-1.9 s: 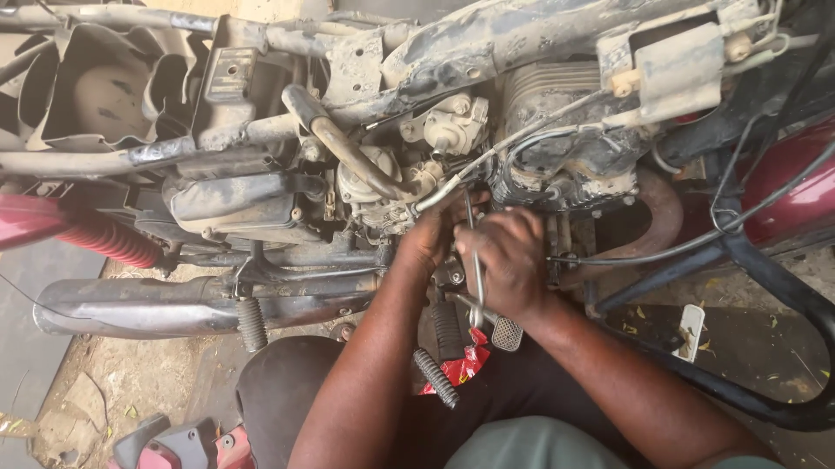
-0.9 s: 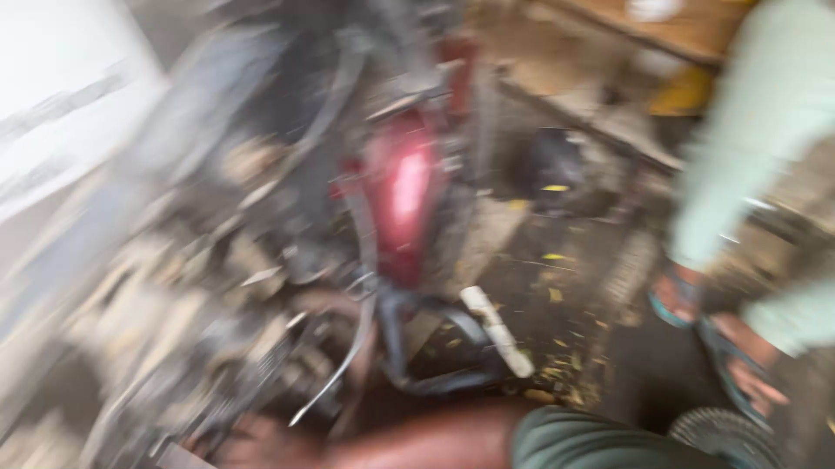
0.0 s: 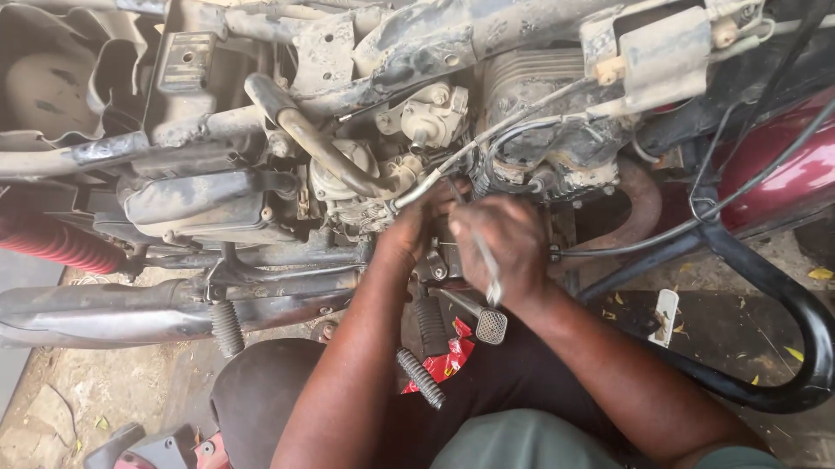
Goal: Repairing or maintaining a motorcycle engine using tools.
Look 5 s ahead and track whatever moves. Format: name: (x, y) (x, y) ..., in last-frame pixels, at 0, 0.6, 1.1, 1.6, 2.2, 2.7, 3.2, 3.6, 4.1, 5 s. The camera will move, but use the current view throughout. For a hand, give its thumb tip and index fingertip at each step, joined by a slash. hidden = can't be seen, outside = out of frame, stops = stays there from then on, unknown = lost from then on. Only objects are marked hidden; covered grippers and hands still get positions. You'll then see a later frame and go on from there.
silver ring spanner: (480, 245) (474, 250) (451, 258) (485, 248) (473, 249) (460, 250) (466, 252) (489, 229) (468, 255) (493, 233)
right hand: (457, 227)/(458, 219) (450, 232)/(453, 223) (439, 252)/(437, 241) (464, 227)/(465, 221) (458, 233)/(457, 220) (445, 254)/(445, 246) (447, 247)/(454, 241) (461, 216)/(465, 202) (447, 248)/(453, 237) (466, 222)/(473, 212)

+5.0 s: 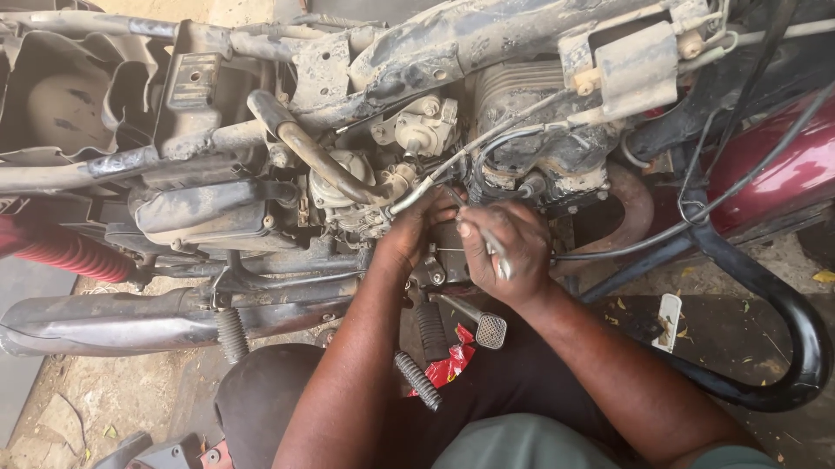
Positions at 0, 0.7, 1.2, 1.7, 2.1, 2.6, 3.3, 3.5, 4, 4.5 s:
silver ring spanner: (487, 237) (471, 245) (485, 241) (461, 258) (468, 256) (489, 235) (483, 250) (465, 252) (538, 288) (742, 362)
left hand: (439, 184)/(456, 191) (442, 184)/(460, 194) (439, 187)/(458, 192) (440, 187)/(457, 190) (442, 183)/(459, 190) (442, 186)/(457, 192) (443, 183)/(456, 192) (442, 182)/(461, 189) (460, 195)/(456, 189) (477, 200)/(450, 171)
right hand: (461, 226)/(467, 217) (453, 242)/(458, 227) (462, 240)/(469, 230) (436, 265)/(447, 252) (451, 254)/(452, 244) (465, 225)/(468, 213) (459, 234)/(463, 230) (445, 255)/(451, 251) (524, 284)/(515, 281) (704, 352)/(687, 342)

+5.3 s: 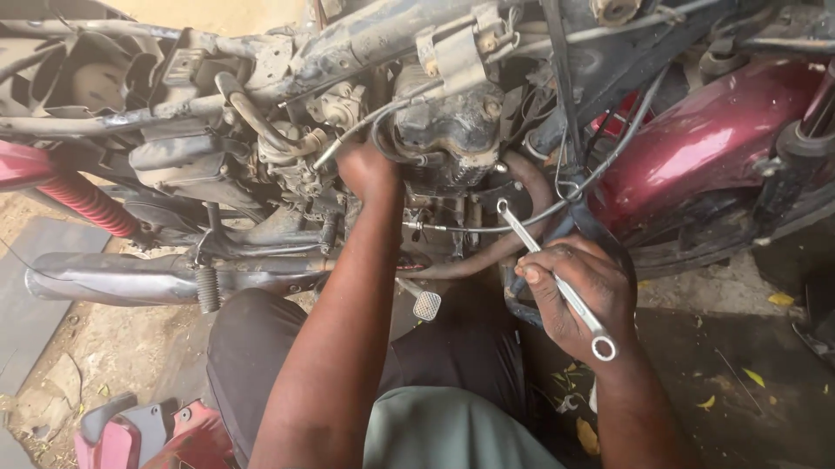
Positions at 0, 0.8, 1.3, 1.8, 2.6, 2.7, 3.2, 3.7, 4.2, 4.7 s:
silver ring spanner: (551, 274) (515, 284) (517, 289) (523, 290) (512, 290) (514, 288) (513, 287) (510, 284) stops
left hand: (382, 115)/(370, 127) (361, 134)/(360, 145) (371, 131)/(361, 146) (368, 133)/(364, 145) (372, 138)/(365, 156) (369, 141)/(363, 156) (365, 140)/(363, 155) (369, 131)/(364, 137) (370, 131)/(363, 148) (372, 130)/(363, 149)
right hand: (524, 264)/(528, 262) (490, 278)/(497, 273) (492, 282)/(496, 276) (499, 279)/(505, 275) (487, 280)/(494, 275) (489, 280)/(496, 275) (488, 279)/(494, 272) (484, 277)/(491, 270) stops

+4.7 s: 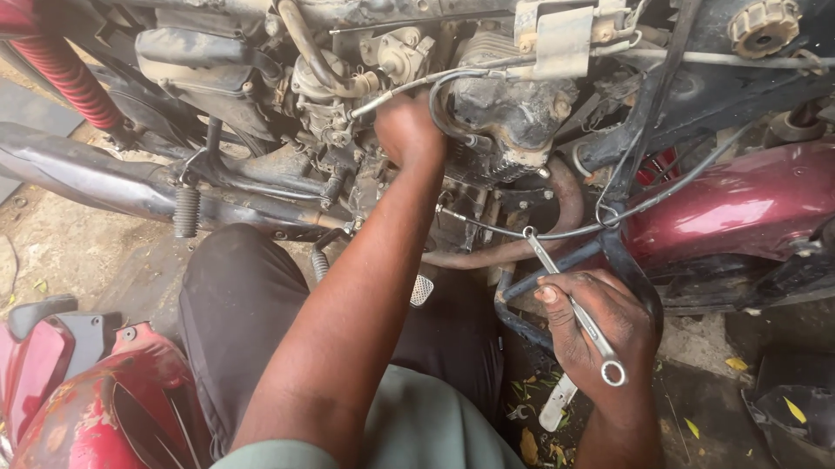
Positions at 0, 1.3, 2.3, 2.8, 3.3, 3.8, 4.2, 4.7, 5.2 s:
silver ring spanner: (570, 302) (575, 302) (540, 270) (440, 145) (420, 130) (428, 138) (433, 161) (438, 158) (452, 132)
left hand: (430, 91)/(413, 110) (432, 91)/(422, 106) (438, 110)/(430, 113) (412, 99)/(426, 108) (405, 104)/(424, 127) (416, 105)/(430, 117) (442, 124)/(438, 107) (414, 110)/(414, 127) (408, 114)/(419, 120)
right hand: (542, 288)/(549, 280) (548, 284)/(551, 281) (520, 259)/(519, 249) (432, 144)/(431, 126) (419, 126)/(423, 101) (414, 153)/(422, 138) (416, 198)/(428, 184) (421, 186)/(427, 171) (440, 152)/(451, 120)

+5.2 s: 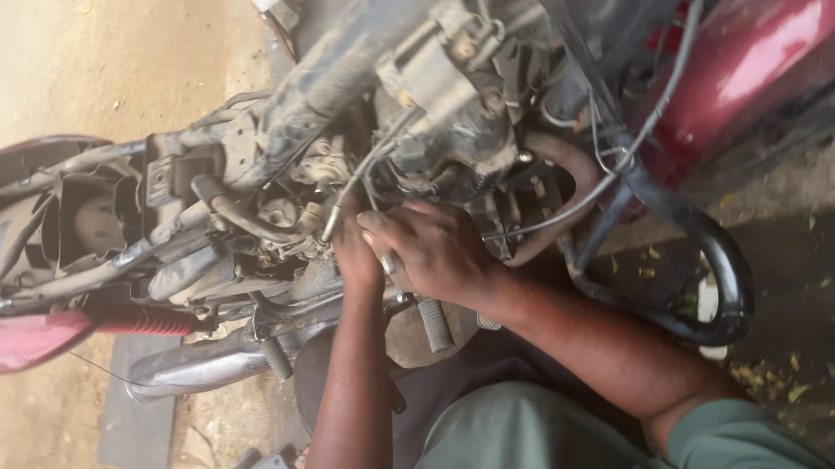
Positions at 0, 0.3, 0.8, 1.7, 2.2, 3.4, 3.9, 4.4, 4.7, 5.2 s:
silver ring spanner: (377, 221) (398, 238) (410, 239) (415, 236) (373, 233) (370, 218) (412, 253) (649, 251) (676, 254) (756, 228)
left hand: (349, 202)/(367, 191) (345, 196)/(374, 194) (356, 190)/(375, 185) (356, 202)/(375, 190) (348, 211)/(364, 197) (354, 214)/(361, 192) (363, 215)/(358, 197) (369, 170)/(384, 151) (368, 166)/(375, 154) (377, 184)/(376, 168)
right hand: (380, 242)/(366, 217) (399, 257)/(390, 244) (416, 259)/(408, 257) (415, 260)/(416, 252) (375, 262)/(372, 238) (370, 242)/(368, 221) (420, 280)/(421, 269) (661, 299)/(651, 299) (686, 321)/(691, 302) (739, 271)/(736, 266)

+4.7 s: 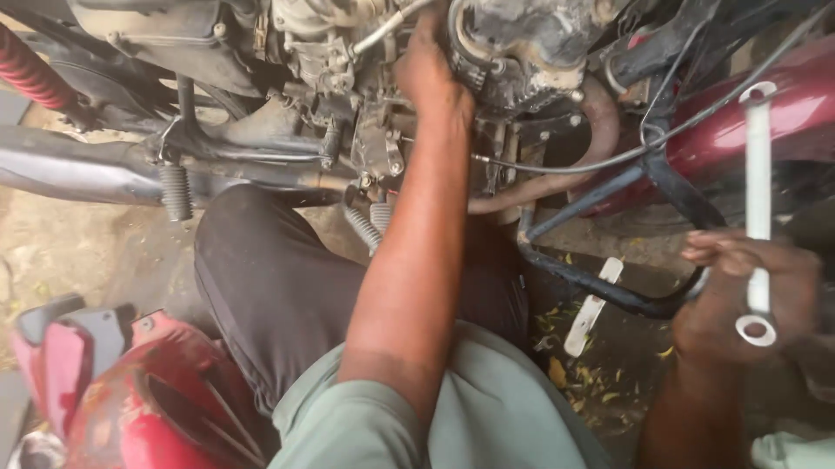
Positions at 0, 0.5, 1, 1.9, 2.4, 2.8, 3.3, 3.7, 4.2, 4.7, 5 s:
silver ring spanner: (757, 212) (748, 241) (751, 247) (759, 224) (752, 263) (748, 288) (744, 315) (718, 325) (715, 257) (714, 266) (711, 263)
left hand: (430, 14)/(436, 9) (434, 39)/(435, 23) (440, 50)/(439, 42) (447, 29)/(434, 26) (445, 36)/(437, 31) (445, 47)/(440, 41) (429, 37)/(428, 32) (430, 41)/(438, 36) (431, 29)/(440, 24) stops
right hand: (738, 273)/(733, 264) (717, 271)/(710, 269) (754, 274)/(734, 259) (768, 234)/(738, 218) unknown

